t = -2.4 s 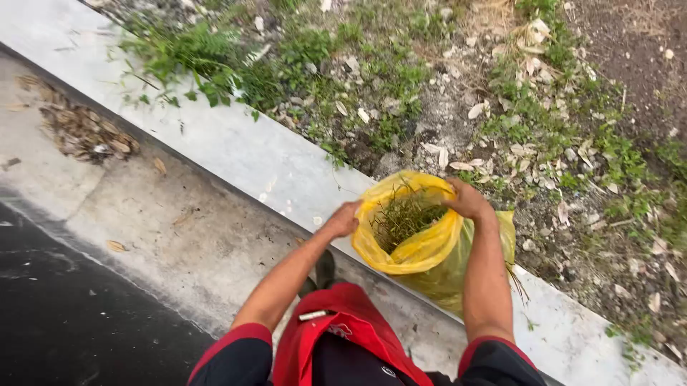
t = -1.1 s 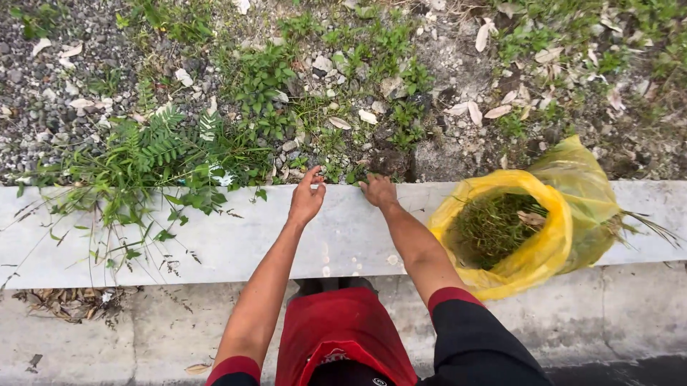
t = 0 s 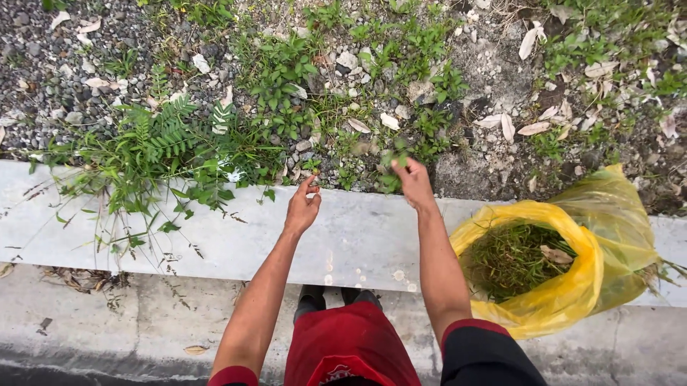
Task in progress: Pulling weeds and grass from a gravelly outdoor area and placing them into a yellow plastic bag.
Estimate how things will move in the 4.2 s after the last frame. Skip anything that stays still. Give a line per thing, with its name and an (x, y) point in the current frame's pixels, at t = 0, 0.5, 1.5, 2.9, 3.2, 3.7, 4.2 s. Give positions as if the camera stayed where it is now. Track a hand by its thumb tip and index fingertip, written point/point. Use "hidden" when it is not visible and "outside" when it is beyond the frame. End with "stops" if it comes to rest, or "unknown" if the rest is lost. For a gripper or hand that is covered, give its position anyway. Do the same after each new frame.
bunch of leafy green weeds: (394, 161) (350, 163) (350, 161) (343, 152) (354, 152) (380, 155) (385, 155)
left hand: (318, 196)/(312, 176) (315, 208)/(306, 188) (303, 201)/(295, 183) (340, 148)/(349, 148) (360, 154)/(370, 161) (387, 160)/(392, 169) (390, 158)/(391, 167)
right hand: (391, 168)/(387, 171) (350, 185)/(351, 172) (358, 175)/(358, 168) (352, 174)/(350, 163) (417, 160)/(427, 143) (434, 156)/(434, 153) (432, 153)/(443, 144)

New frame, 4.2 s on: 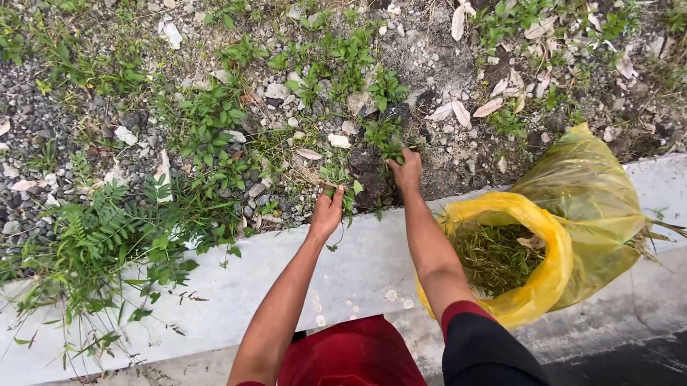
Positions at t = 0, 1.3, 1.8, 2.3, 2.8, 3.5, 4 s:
bunch of leafy green weeds: (336, 182) (331, 176) (319, 178) (297, 188) (251, 232) (78, 318) (103, 298)
left hand: (340, 186)/(346, 192) (337, 182)/(342, 190) (324, 183)/(330, 191) (301, 192)/(308, 197) (276, 246)/(262, 229) (93, 327)/(104, 334) (116, 306)/(126, 313)
right hand: (389, 161)/(397, 149) (374, 145)/(393, 117) (380, 134)/(377, 134) (378, 120)/(377, 118) (278, 220)/(278, 204) (220, 241)/(224, 239) (215, 222)/(211, 217)

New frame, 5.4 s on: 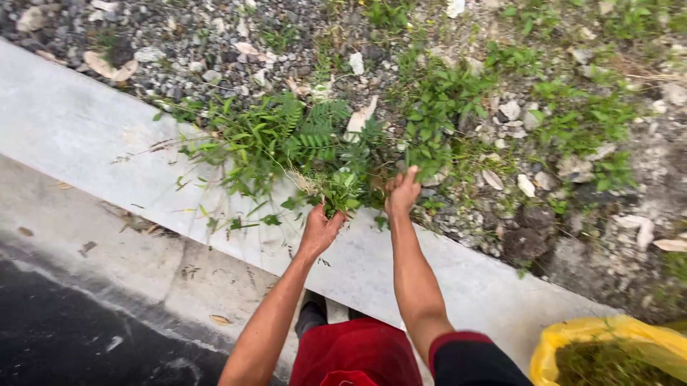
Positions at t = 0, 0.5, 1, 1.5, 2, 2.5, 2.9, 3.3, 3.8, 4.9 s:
bunch of leafy green weeds: (336, 191) (402, 167) (369, 161) (366, 157) (369, 156) (375, 146) (382, 148) (381, 148) (383, 151) (350, 146)
left hand: (344, 211)/(344, 216) (419, 189)/(410, 170) (373, 179)/(372, 188) (372, 177)/(364, 189) (375, 174)/(367, 187) (382, 166)/(376, 178) (390, 167)/(385, 179) (389, 167)/(380, 178) (388, 168)/(382, 178) (354, 151)/(345, 151)
right hand: (410, 167)/(400, 171) (444, 159)/(438, 155) (437, 159)/(433, 150) (410, 156)/(413, 152) (416, 162)/(419, 165) (429, 123)/(426, 121) (423, 143)/(421, 149) (454, 113)/(454, 96) (450, 126)/(445, 131) (427, 136)/(436, 132)

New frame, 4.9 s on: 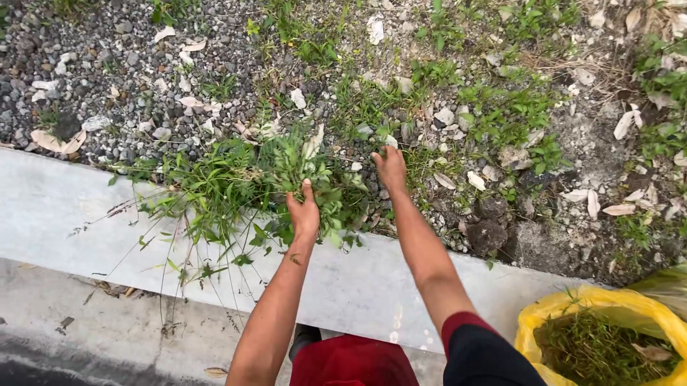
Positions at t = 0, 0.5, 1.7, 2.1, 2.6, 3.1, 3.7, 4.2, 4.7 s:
bunch of leafy green weeds: (304, 177) (317, 176) (295, 227) (68, 254) (113, 218) (101, 215) (110, 196) (120, 194) (130, 191)
grass clump with brown roots: (213, 188) (213, 188) (213, 188) (213, 188) (208, 186) (225, 193) (231, 188) (216, 185) (267, 146)
left hand: (307, 182)/(300, 183) (323, 187)/(307, 187) (303, 237)/(288, 229) (85, 250)/(92, 248) (123, 229)/(124, 228) (114, 223)/(116, 225) (120, 210)/(123, 211) (131, 206)/(134, 204) (142, 204)/(145, 203)
right hand: (375, 154)/(384, 149) (374, 142)/(380, 146) (353, 266)/(350, 248) (256, 248)/(260, 238) (191, 167)/(203, 156) (203, 189)/(228, 178) (213, 197)/(225, 194) (212, 175)/(227, 184) (270, 146)/(289, 148)

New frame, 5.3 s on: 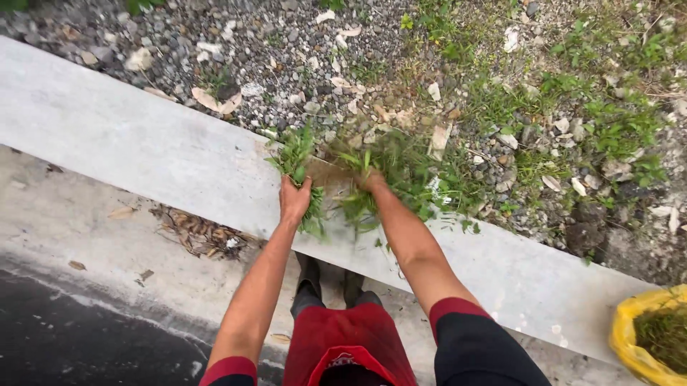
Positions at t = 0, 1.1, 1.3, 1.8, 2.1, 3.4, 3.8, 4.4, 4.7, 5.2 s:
bunch of leafy green weeds: (295, 163) (272, 128) (280, 127) (291, 138) (301, 143) (318, 144) (319, 151) (326, 151) (331, 152) (335, 153)
grass clump with brown roots: (367, 172) (258, 98) (259, 104) (291, 114) (304, 121) (326, 125) (324, 128) (332, 131) (339, 133) (344, 135)
left hand: (308, 177)/(295, 172) (288, 134)/(274, 126) (274, 135)/(264, 132) (294, 146)/(281, 145) (308, 153)/(293, 151) (329, 155)/(313, 157) (329, 158)/(313, 161) (336, 164)/(322, 164) (339, 165)/(324, 164) (345, 166)/(329, 163)
right hand: (361, 156)/(371, 141) (291, 126)/(291, 118) (304, 144)/(300, 139) (375, 174)/(378, 159) (373, 169)/(380, 164) (371, 175)/(374, 175) (361, 180)/(372, 179) (380, 177)/(380, 173) (380, 177)/(380, 176) (380, 179)/(383, 181)

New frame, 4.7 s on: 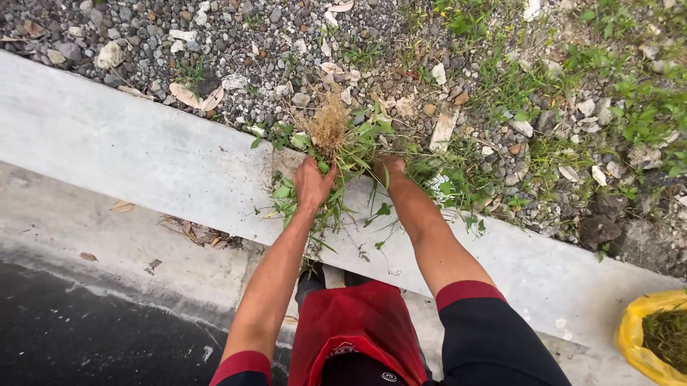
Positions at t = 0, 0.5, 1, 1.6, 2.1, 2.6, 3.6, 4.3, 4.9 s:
bunch of leafy green weeds: (324, 153) (329, 155) (333, 151) (335, 153) (335, 153) (317, 150) (371, 183) (463, 182) (543, 243)
grass clump with brown roots: (333, 131) (339, 134) (340, 130) (343, 134) (343, 133) (314, 123) (344, 164) (410, 173) (494, 221)
left hand: (334, 168)/(317, 167) (340, 169)/(322, 166) (342, 167)/(325, 163) (344, 166)/(327, 161) (345, 169)/(326, 162) (324, 162)/(312, 158) (385, 191)/(377, 178) (458, 168)/(452, 158) (539, 227)/(537, 226)
right hand: (382, 172)/(382, 169) (382, 172)/(386, 173) (390, 170)/(382, 163) (398, 166)/(405, 163) (390, 161)/(391, 160) (354, 181)/(357, 178) (390, 207)/(400, 188) (467, 286)/(459, 263) (579, 318)/(551, 269)

